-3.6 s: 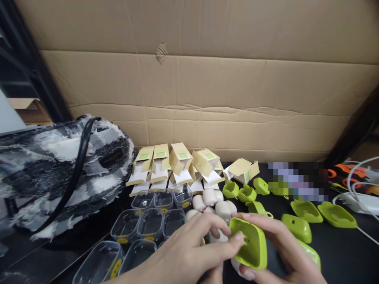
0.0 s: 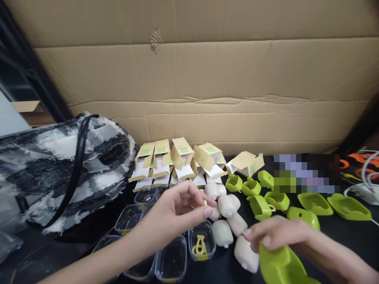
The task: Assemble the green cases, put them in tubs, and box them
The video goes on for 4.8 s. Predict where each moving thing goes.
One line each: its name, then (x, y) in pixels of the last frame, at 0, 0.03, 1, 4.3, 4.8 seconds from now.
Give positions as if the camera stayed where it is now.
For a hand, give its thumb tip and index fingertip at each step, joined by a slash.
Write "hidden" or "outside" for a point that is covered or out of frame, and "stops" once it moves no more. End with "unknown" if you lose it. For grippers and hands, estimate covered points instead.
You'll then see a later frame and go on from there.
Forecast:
green case: (282, 266) (282, 266) (248, 247) hidden hidden
yellow plastic loop: (205, 203) (205, 201) (225, 239) hidden hidden
left hand: (213, 210)/(202, 210) (213, 209)/(201, 209) (227, 244)/(231, 239) outside outside/(244, 273)

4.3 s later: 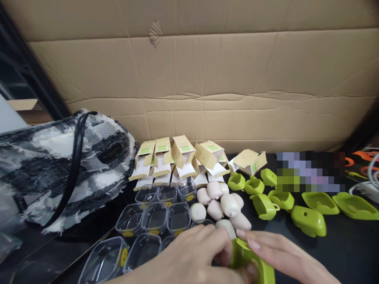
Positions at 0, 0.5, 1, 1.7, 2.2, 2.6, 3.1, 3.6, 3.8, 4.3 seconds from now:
green case: (269, 177) (269, 177) (269, 177) (269, 177) (269, 177) (271, 168) (251, 225) (256, 224) (264, 237) (232, 242)
yellow plastic loop: (203, 244) (203, 244) (203, 244) (202, 252) (205, 203) (205, 210) (207, 200) (208, 203) (211, 217) (223, 236)
left hand: outside outside/(249, 276) (201, 227)/(203, 238) (203, 243)/(206, 244) (198, 202)/(203, 206) (204, 202)/(202, 204) (214, 209)/(211, 197) (208, 209)/(209, 206) (210, 220)/(213, 217) (217, 239)/(225, 238)

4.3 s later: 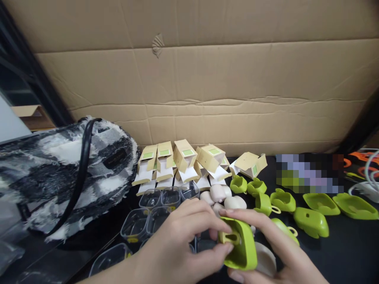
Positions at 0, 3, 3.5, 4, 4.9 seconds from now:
green case: (239, 243) hidden (271, 256) (271, 167) (264, 180)
yellow plastic loop: (230, 237) (275, 261) (270, 251) hidden hidden
left hand: (224, 241)/(232, 240) (223, 273)/(268, 257) (240, 270)/(267, 250) (205, 237)/(208, 244) (201, 252)/(213, 262)

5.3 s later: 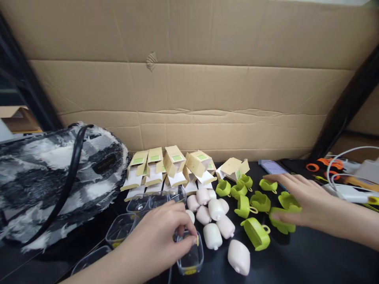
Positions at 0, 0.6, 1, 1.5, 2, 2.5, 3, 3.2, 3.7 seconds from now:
green case: (282, 220) (251, 222) (224, 224) (226, 222) (229, 230) (222, 248) (222, 256) (221, 253) (219, 259)
yellow plastic loop: (196, 239) (191, 212) (195, 217) (197, 214) (201, 216) (208, 237) (212, 255) stops
left hand: (189, 237)/(193, 244) (198, 208)/(198, 208) (200, 215)/(199, 212) (204, 232)/(208, 231) (204, 230)/(203, 223) (209, 246)/(218, 238) (213, 253)/(221, 252) (211, 252)/(221, 247) (214, 254)/(221, 260)

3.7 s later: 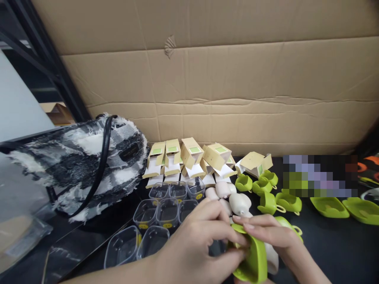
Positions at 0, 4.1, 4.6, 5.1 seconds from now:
green case: (288, 228) (288, 228) (288, 228) (291, 238)
green case: (251, 254) (334, 221) stops
yellow plastic loop: (297, 231) (297, 231) (297, 231) (305, 237)
left hand: (241, 247)/(249, 254) (127, 196)/(146, 184) (231, 205)/(229, 192) (247, 217)/(247, 204)
right hand: (243, 268)/(243, 232) (293, 216)/(275, 205) (277, 192)/(274, 198) (306, 245)/(293, 230)

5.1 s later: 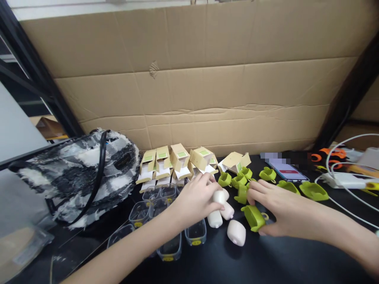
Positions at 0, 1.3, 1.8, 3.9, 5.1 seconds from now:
green case: (253, 218) (239, 220) (240, 222) (220, 237) hidden
white rounded insert: (220, 198) (223, 212) (225, 214) (224, 251) hidden
left hand: (222, 207)/(222, 196) (228, 225)/(218, 209) (228, 229)/(219, 209) (251, 270)/(225, 231) (209, 196)/(210, 191)
right hand: (267, 223)/(256, 212) (228, 230)/(221, 194) (229, 231)/(221, 199) (233, 263)/(226, 248) unknown

